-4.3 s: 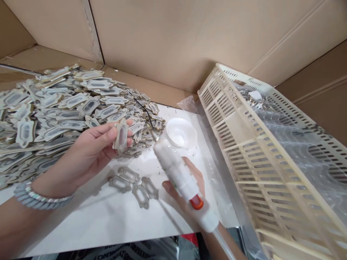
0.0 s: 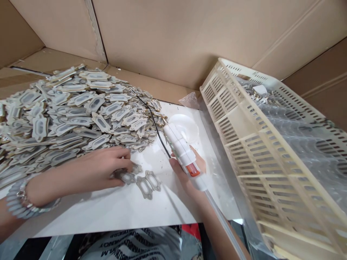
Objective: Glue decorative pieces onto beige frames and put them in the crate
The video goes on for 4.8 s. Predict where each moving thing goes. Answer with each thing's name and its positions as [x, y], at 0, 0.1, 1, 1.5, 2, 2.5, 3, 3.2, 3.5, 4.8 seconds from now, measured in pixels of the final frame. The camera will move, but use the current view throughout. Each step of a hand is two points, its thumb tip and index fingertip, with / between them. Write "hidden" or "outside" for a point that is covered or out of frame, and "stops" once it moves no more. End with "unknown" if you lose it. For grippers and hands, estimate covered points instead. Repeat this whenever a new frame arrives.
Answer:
white hot glue gun: [184, 155] [184, 155] [169, 167] [164, 170] [164, 170] [166, 170] [172, 163] [178, 161] [185, 157] [178, 165]
beige ornate frame: [125, 176] [125, 173] [125, 133] [122, 135] [122, 136] [122, 136] [119, 136] [121, 137] [120, 136] [119, 130]
right hand: [172, 157]/[170, 157] [172, 157]/[170, 158] [164, 168]/[160, 167] [162, 169]/[156, 168] [162, 169]/[157, 168] [163, 170]/[158, 170] [166, 165]/[166, 171] [167, 164]/[170, 171] [165, 163]/[166, 164] [158, 169]/[161, 166]

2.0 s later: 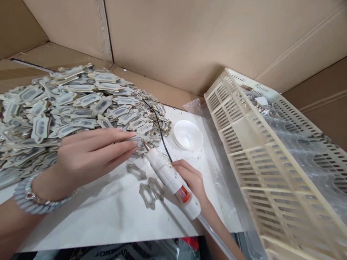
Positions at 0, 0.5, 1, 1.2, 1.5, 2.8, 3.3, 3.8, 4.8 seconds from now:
white hot glue gun: [171, 179] [172, 179] [179, 172] [185, 170] [194, 167] [186, 175] [167, 187] [166, 186] [168, 183]
left hand: [133, 145]/[133, 146] [133, 144]/[134, 147] [132, 146]/[129, 137] [136, 146]/[129, 136] [136, 149]/[128, 136] [129, 124]/[132, 127] [140, 136]/[139, 137] [136, 139]/[138, 138] [137, 138]/[138, 139]
right hand: [168, 177]/[163, 177] [170, 179]/[164, 179] [172, 174]/[172, 180] [174, 173]/[177, 181] [173, 173]/[173, 173] [166, 178]/[169, 175] [168, 179]/[161, 182] [165, 181]/[160, 182] [170, 176]/[162, 180]

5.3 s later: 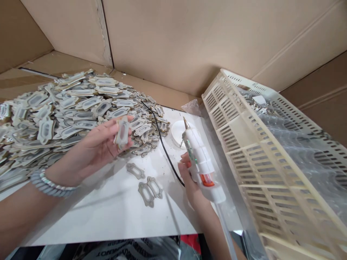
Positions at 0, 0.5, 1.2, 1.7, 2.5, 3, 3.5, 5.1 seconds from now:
white hot glue gun: [200, 160] [197, 156] [196, 157] [191, 159] [160, 185] [159, 185] [160, 185] [170, 171]
beige ornate frame: [123, 132] [72, 76] hidden hidden hidden hidden hidden hidden
beige ornate frame: [136, 171] [136, 171] [136, 171] [136, 171] [118, 149] [115, 150] [116, 150] [144, 177]
left hand: [123, 125]/[130, 119] [86, 83]/[61, 61] [132, 163]/[142, 153] [136, 171]/[141, 172] [126, 149]/[128, 140] [126, 152]/[126, 146] [126, 151]/[123, 145] [148, 183]/[141, 165]
right hand: [177, 161]/[178, 165] [180, 159]/[178, 164] [180, 160]/[179, 160] [175, 160]/[176, 162] [159, 180]/[156, 182] [159, 181]/[155, 183] [159, 182]/[156, 184] [148, 184]/[154, 177]

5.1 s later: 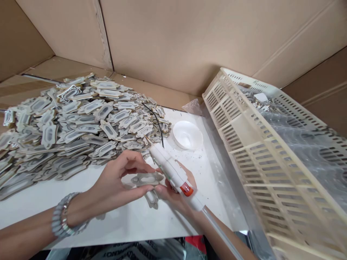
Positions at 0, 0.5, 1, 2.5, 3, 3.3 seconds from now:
white hot glue gun: [173, 173] [176, 172] [178, 172] [158, 190] [162, 187] [176, 174]
beige ornate frame: [148, 178] [154, 177] [153, 173] [130, 154] stops
left hand: [152, 185]/[144, 167] [152, 186]/[152, 167] [151, 180]/[152, 167] [131, 145]/[139, 154] [129, 148]/[136, 152] [130, 146]/[139, 146]

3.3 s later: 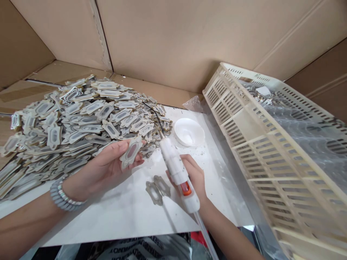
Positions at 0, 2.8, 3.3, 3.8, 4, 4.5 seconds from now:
white hot glue gun: [178, 170] [190, 156] [186, 165] [181, 175] [180, 179] [176, 177]
beige ornate frame: [154, 193] [154, 193] [154, 189] [126, 145] [126, 141] [123, 143]
left hand: [131, 144]/[141, 144] [140, 189]/[148, 181] [153, 191]/[154, 187] [132, 149]/[138, 145] [131, 148]/[133, 147] [128, 150]/[133, 151]
right hand: [172, 170]/[172, 175] [176, 161]/[176, 166] unknown

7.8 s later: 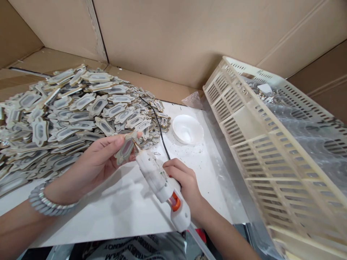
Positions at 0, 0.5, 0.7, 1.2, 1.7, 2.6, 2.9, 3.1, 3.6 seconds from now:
white hot glue gun: [160, 185] [161, 185] [162, 185] [163, 183] [187, 160] [188, 160] [189, 159] [193, 157] [201, 154]
beige ornate frame: [127, 148] [126, 149] [126, 149] [126, 147] [126, 144] [80, 65] [103, 76] stops
beige ornate frame: [166, 183] [166, 183] [166, 183] [166, 183] [166, 183] [166, 183] [166, 183] [166, 183] [165, 166]
left hand: [128, 139]/[138, 135] [127, 139]/[136, 136] [128, 138]/[138, 137] [128, 139]/[138, 137] [127, 140]/[129, 126] [93, 70]/[57, 43] [102, 92]/[79, 52] [155, 171]/[164, 167] [154, 168]/[164, 166]
right hand: [159, 182]/[160, 184] [163, 180]/[159, 183] [163, 178]/[159, 182] [164, 177]/[160, 183] [170, 164]/[175, 172] [176, 163]/[179, 171] [176, 164]/[180, 171] [177, 161]/[180, 169] [182, 158]/[185, 167]

